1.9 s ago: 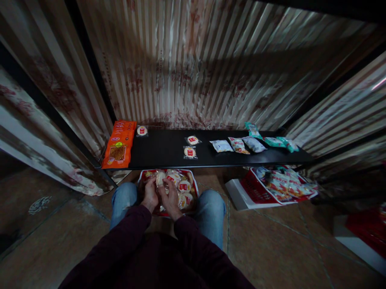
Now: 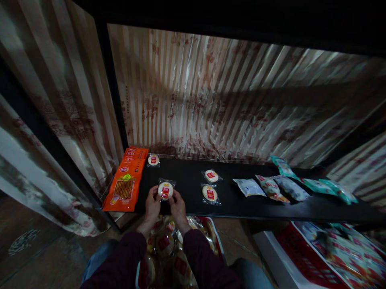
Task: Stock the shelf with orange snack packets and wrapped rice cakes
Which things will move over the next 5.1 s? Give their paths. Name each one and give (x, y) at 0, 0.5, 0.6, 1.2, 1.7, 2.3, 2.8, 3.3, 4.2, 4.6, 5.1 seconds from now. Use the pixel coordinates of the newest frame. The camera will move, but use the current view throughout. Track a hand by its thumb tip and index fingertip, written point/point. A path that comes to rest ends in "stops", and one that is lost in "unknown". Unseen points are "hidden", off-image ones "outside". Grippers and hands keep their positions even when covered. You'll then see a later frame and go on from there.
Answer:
wrapped round rice cake with red label: (165, 191) (161, 175) (160, 173) (155, 166) (153, 162) stops
left hand: (161, 195)/(158, 187) (157, 179)/(156, 172) (156, 177)/(155, 171) (151, 172)/(152, 166) (152, 171)/(153, 165) (153, 168)/(153, 163) (154, 167)/(153, 163) (154, 167)/(154, 163) (154, 168)/(155, 164) stops
right hand: (170, 196)/(169, 190) (165, 179)/(165, 174) (164, 177)/(164, 173) (159, 170)/(159, 165) (158, 167)/(159, 163) (156, 165)/(158, 161) (156, 166)/(160, 159) (156, 164)/(158, 157) (156, 166)/(158, 159) stops

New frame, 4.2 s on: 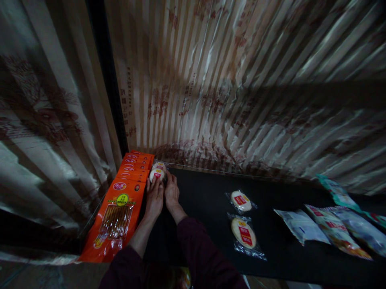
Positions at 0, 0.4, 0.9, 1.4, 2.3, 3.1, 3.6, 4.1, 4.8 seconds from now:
left hand: (161, 186)/(161, 179) (161, 186)/(162, 179) (163, 187)/(164, 180) (177, 213)/(181, 206) outside outside outside outside outside
right hand: (163, 182)/(166, 171) (163, 182)/(166, 172) (165, 186)/(168, 174) (179, 210)/(176, 193) outside outside outside outside outside

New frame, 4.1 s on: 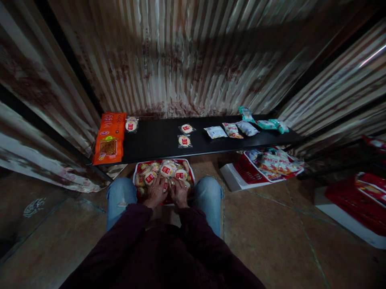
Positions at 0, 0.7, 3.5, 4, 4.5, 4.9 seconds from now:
wrapped round rice cake with red label: (165, 185) (162, 183) (159, 168) (158, 170) (158, 170) (161, 168)
left hand: (166, 189)/(166, 178) (166, 187)/(162, 175) (161, 172)/(161, 169) (156, 173)/(155, 170) (155, 174)/(157, 169) (158, 174)/(160, 168)
right hand: (175, 187)/(171, 179) (174, 186)/(171, 178) (163, 176)/(162, 171) (165, 178)/(162, 171) (165, 178)/(162, 173) (163, 176)/(163, 168)

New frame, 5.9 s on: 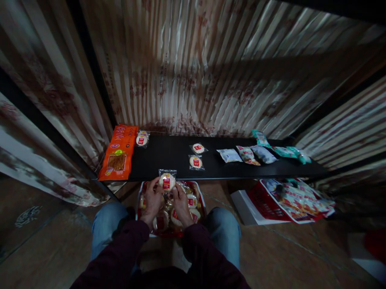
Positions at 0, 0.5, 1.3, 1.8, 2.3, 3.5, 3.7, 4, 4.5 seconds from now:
wrapped round rice cake with red label: (167, 182) (162, 170) (152, 151) (148, 146) (146, 145) (144, 144) stops
left hand: (159, 184)/(160, 178) (154, 174)/(156, 167) (143, 153)/(147, 148) (143, 152)/(144, 146) stops
right hand: (174, 187)/(170, 184) (167, 173)/(165, 171) (157, 156)/(155, 153) (153, 151)/(151, 149) (151, 149)/(149, 146) (149, 147)/(149, 146) (149, 146)/(150, 143) (148, 144)/(150, 142) (148, 142)/(152, 138)

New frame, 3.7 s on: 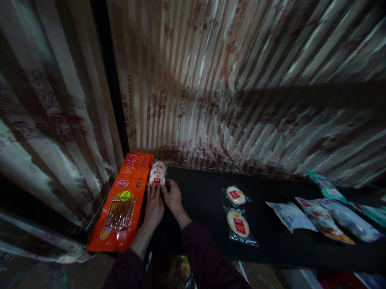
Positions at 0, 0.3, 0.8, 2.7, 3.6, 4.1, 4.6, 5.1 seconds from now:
left hand: (158, 198)/(160, 185) (157, 197)/(159, 183) (158, 196)/(159, 182) (159, 193)/(160, 180) (160, 192)/(159, 180) (160, 195)/(162, 185) (175, 227)/(181, 210) outside/(188, 267)
right hand: (164, 186)/(166, 181) (163, 184)/(165, 179) (163, 180)/(168, 173) (164, 168)/(168, 163) (163, 180)/(167, 171) (165, 187)/(168, 179) (181, 214)/(175, 204) outside/(184, 260)

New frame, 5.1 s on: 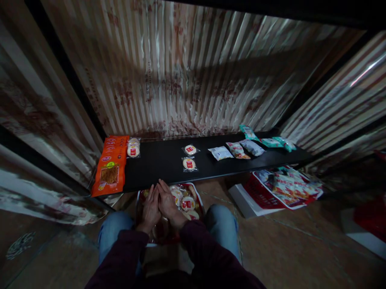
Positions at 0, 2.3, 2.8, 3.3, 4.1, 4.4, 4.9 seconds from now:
wrapped round rice cake with red label: hidden (173, 197) (171, 197) (173, 197) (168, 190) (164, 194) (162, 193)
right hand: (160, 195)/(156, 185) (181, 196)/(180, 191) (177, 199)/(175, 196) (180, 196)/(177, 194) (175, 199)/(171, 192) (172, 203)/(170, 194) (171, 202)/(170, 195)

